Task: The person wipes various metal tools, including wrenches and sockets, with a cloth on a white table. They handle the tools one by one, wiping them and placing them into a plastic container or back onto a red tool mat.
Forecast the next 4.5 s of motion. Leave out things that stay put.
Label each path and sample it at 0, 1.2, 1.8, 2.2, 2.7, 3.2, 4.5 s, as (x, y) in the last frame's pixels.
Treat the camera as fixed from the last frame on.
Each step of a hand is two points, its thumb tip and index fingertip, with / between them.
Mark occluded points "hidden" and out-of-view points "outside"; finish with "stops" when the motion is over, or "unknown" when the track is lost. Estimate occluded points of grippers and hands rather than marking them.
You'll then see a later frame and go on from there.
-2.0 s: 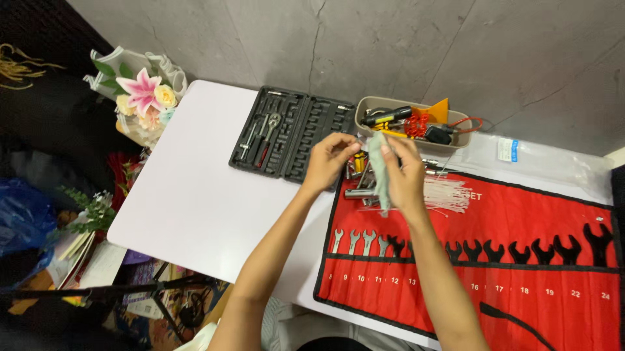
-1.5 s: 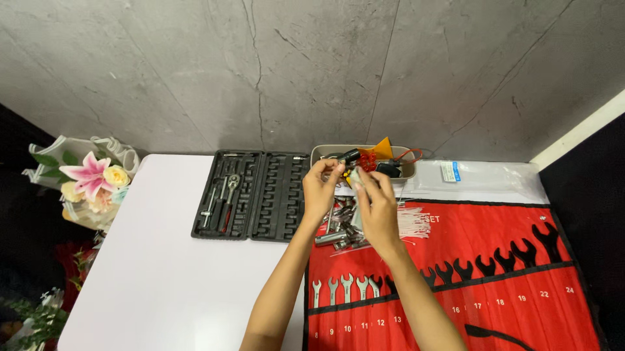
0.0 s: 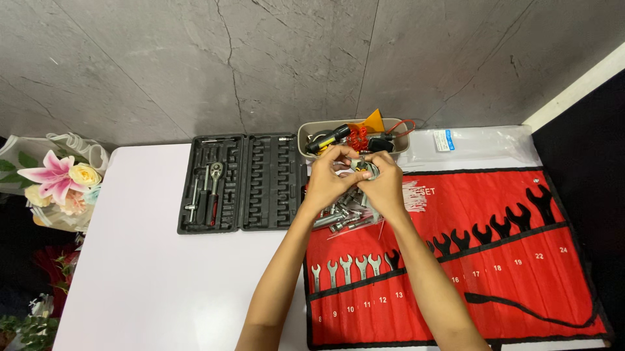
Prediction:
pale green cloth: (368, 174) (371, 174) (357, 170) (368, 168) (407, 155) (440, 154) (395, 170)
small yellow and black screwdriver: (357, 168) (353, 157) (343, 147) (349, 153) (352, 155) (329, 139) (330, 151)
large deep chrome socket: (327, 220) (327, 220) (327, 220) (327, 220) (327, 220) (327, 220) (346, 200)
left hand: (367, 175)/(356, 157) (350, 161)/(350, 143) (341, 155)/(344, 136) (345, 156)/(347, 142) (348, 158)/(351, 148) (329, 141)/(327, 127) (346, 205)/(346, 192)
right hand: (357, 176)/(365, 160) (352, 176)/(360, 160) (353, 169)/(350, 150) (362, 164)/(362, 147) (402, 151)/(403, 135) (444, 140)/(448, 126) (393, 158)/(390, 139)

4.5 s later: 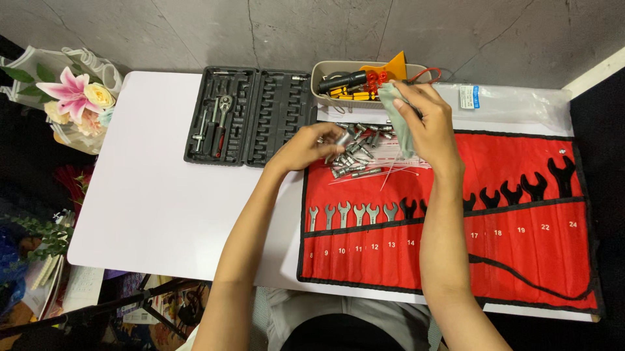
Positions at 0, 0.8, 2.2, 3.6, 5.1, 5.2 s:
pale green cloth: (397, 115) (377, 107) (367, 108) (365, 116) (423, 100) (423, 97)
large deep chrome socket: (341, 143) (364, 101) (355, 110) (365, 108) (341, 69) (342, 66)
left hand: (342, 151)/(344, 138) (362, 106)/(370, 94) (353, 104)/(364, 103) (352, 103)/(360, 94) (331, 70)/(345, 56) (331, 68)/(343, 57)
right hand: (397, 101)/(397, 80) (375, 105)/(377, 88) (365, 110)/(366, 94) (363, 107)/(363, 90) (422, 102)/(418, 85) (422, 101)/(417, 83)

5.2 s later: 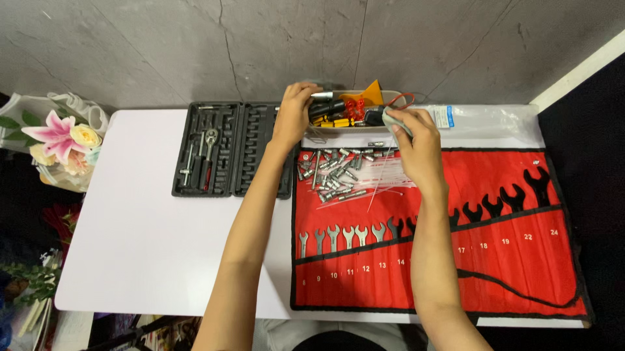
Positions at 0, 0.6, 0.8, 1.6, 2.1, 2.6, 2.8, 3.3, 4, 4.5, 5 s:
pale green cloth: (394, 122) (389, 122) (382, 126) (339, 143) (327, 140) (320, 139) (322, 156) (329, 139) (337, 129) (347, 119) (319, 129)
short chrome extension bar: (353, 194) (353, 194) (364, 195) (326, 130) (317, 131) (314, 129) (307, 137) (312, 134) (322, 134) (327, 125) (196, 147)
left hand: (309, 99)/(319, 89) (361, 203)/(359, 188) (367, 199)/(364, 186) (328, 135)/(328, 132) (317, 132)/(317, 131) (312, 134)/(315, 130) (301, 128)/(302, 125) (309, 132)/(310, 125) (317, 137)/(314, 141) (321, 139)/(318, 141) (205, 157)/(190, 147)
right hand: (394, 126)/(388, 110) (390, 128)/(383, 112) (384, 132)/(378, 116) (339, 145)/(333, 131) (326, 147)/(322, 131) (321, 146)/(317, 130) (323, 160)/(316, 148) (332, 155)/(324, 140) (334, 145)/(327, 129) (343, 138)/(337, 123) (318, 144)/(309, 130)

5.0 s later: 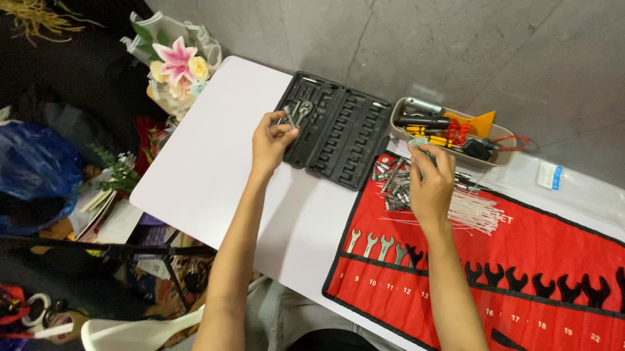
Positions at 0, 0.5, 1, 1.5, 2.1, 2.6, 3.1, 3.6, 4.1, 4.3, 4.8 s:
pale green cloth: (421, 148) (413, 145) (410, 145) (408, 145) (407, 145) (408, 149) (406, 149) (399, 149) (393, 149) stops
short chrome extension bar: (290, 118) (265, 143) (271, 148) (272, 150) hidden hidden hidden (266, 145) (265, 139) (254, 127) (271, 146)
left hand: (296, 131)/(286, 116) (275, 148)/(259, 136) (281, 153)/(270, 142) (280, 153)/(271, 155) (281, 151)/(277, 150) (282, 155)/(277, 145) (285, 150)/(279, 146) (269, 153)/(267, 145) (268, 143)/(269, 139) (254, 118)/(259, 117) (265, 151)/(277, 146)
right hand: (413, 161)/(411, 145) (407, 159)/(404, 144) (405, 158)/(403, 144) (404, 158)/(401, 144) (403, 159)/(399, 145) (403, 161)/(401, 147) (402, 162)/(400, 149) (396, 162)/(392, 149) (390, 162)/(387, 150) stops

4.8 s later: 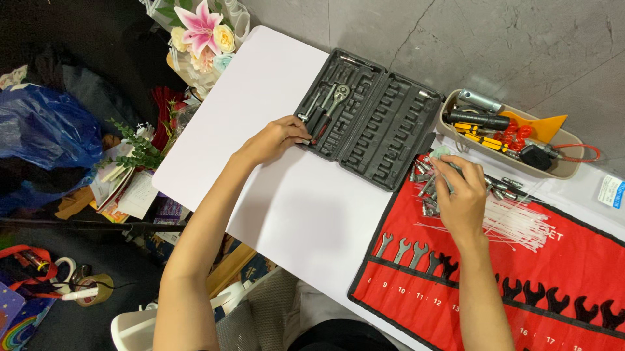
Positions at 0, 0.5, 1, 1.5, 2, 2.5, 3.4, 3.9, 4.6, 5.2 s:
pale green cloth: (439, 157) (441, 157) (440, 155) (432, 154) (403, 171) (400, 172) (557, 212) (489, 247) (494, 243) (503, 197)
short chrome extension bar: (305, 137) (298, 136) (304, 141) (299, 139) (305, 141) (305, 139) (296, 152) stops
long chrome extension bar: (428, 184) (428, 184) (428, 184) (428, 184) (428, 184) (428, 184) (428, 184) (428, 184) (458, 173) (498, 177)
left hand: (297, 142)/(311, 138) (301, 139)/(301, 124) (295, 139)/(294, 112) (309, 143)/(290, 129) (308, 144)/(296, 134) (311, 137)/(296, 119) (404, 167)/(407, 153) (418, 196)/(421, 183) (453, 181)/(443, 177) (491, 185)/(492, 179)
right hand: (437, 173)/(434, 158) (437, 172)/(434, 157) (437, 171)/(433, 157) (430, 172)/(426, 159) (391, 195)/(391, 173) (389, 197)/(388, 176) (545, 210)/(566, 183) (485, 248)/(493, 228) (495, 237)/(508, 216) (521, 183)/(522, 160)

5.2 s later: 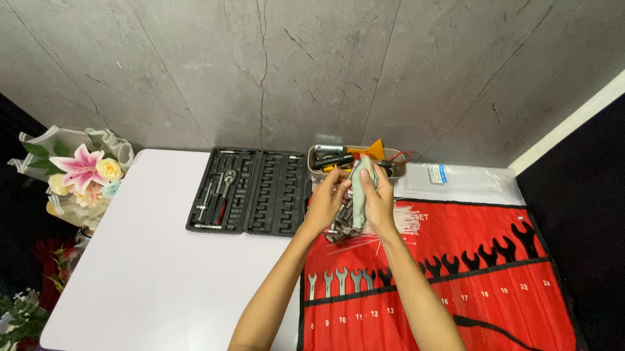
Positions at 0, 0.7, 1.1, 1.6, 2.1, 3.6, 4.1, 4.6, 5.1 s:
pale green cloth: (361, 187) (352, 186) (355, 191) (357, 212) (358, 216) (311, 200) (322, 206) stops
long chrome extension bar: (350, 175) (336, 174) (341, 178) (338, 190) (341, 195) (283, 194) (197, 163) (205, 165) (213, 161)
left hand: (350, 182)/(349, 179) (340, 182)/(334, 174) (340, 185)/(342, 169) (348, 191)/(355, 174) (348, 199)/(347, 192) (269, 203)/(268, 200) (193, 173)/(194, 175) (203, 172)/(203, 176) (210, 168)/(211, 171)
right hand: (363, 173)/(360, 161) (348, 171)/(343, 162) (343, 191)/(344, 186) (336, 209)/(336, 201) (336, 212)/(340, 205) (299, 183)/(300, 185) (314, 187)/(313, 186) (313, 188)/(313, 189) (315, 190)/(315, 191)

